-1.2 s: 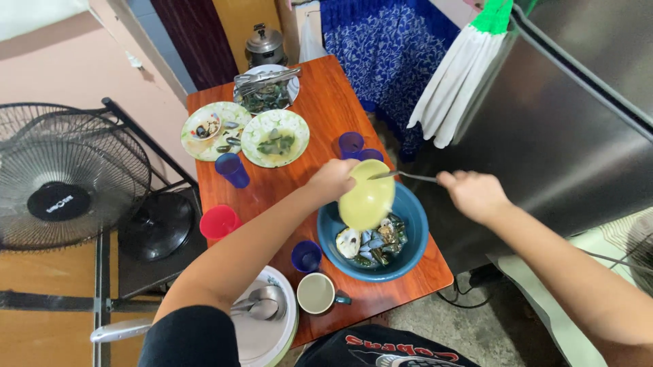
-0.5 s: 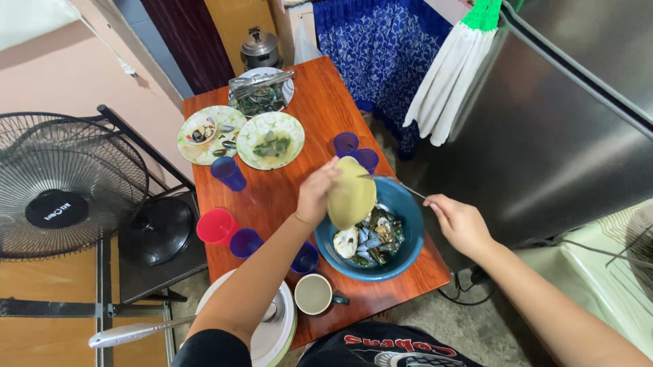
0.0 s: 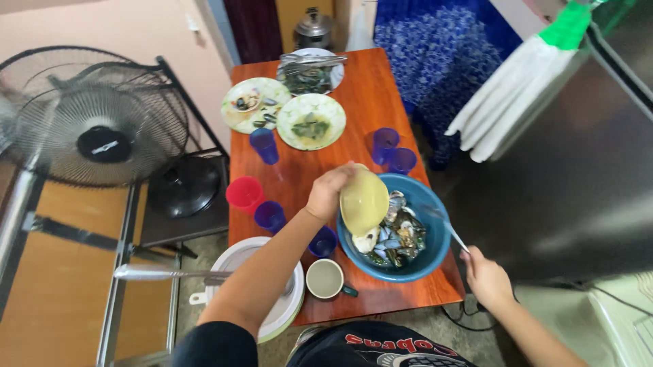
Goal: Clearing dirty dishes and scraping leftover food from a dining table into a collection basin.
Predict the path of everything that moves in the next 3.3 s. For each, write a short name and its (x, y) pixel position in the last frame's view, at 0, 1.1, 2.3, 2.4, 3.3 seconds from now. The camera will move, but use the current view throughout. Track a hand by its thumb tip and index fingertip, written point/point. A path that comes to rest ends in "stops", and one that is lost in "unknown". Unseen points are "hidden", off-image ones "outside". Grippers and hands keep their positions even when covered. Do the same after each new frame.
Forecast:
yellow bowl: (364, 201) (232, 286) (268, 254) stops
metal spoon: (449, 228) (292, 232) (362, 168) (370, 166) (408, 152)
green-patterned plate with leafy leftovers: (311, 121) (311, 121) (309, 124) (310, 124) (339, 129)
left hand: (353, 184)/(359, 176) (227, 256)/(218, 256) (304, 148)/(304, 155) (296, 143)/(296, 151) (314, 142)/(316, 135)
right hand: (465, 256)/(464, 256) (326, 231)/(331, 234) (388, 178)/(392, 184) (396, 177)/(399, 183) (430, 169)/(428, 170)

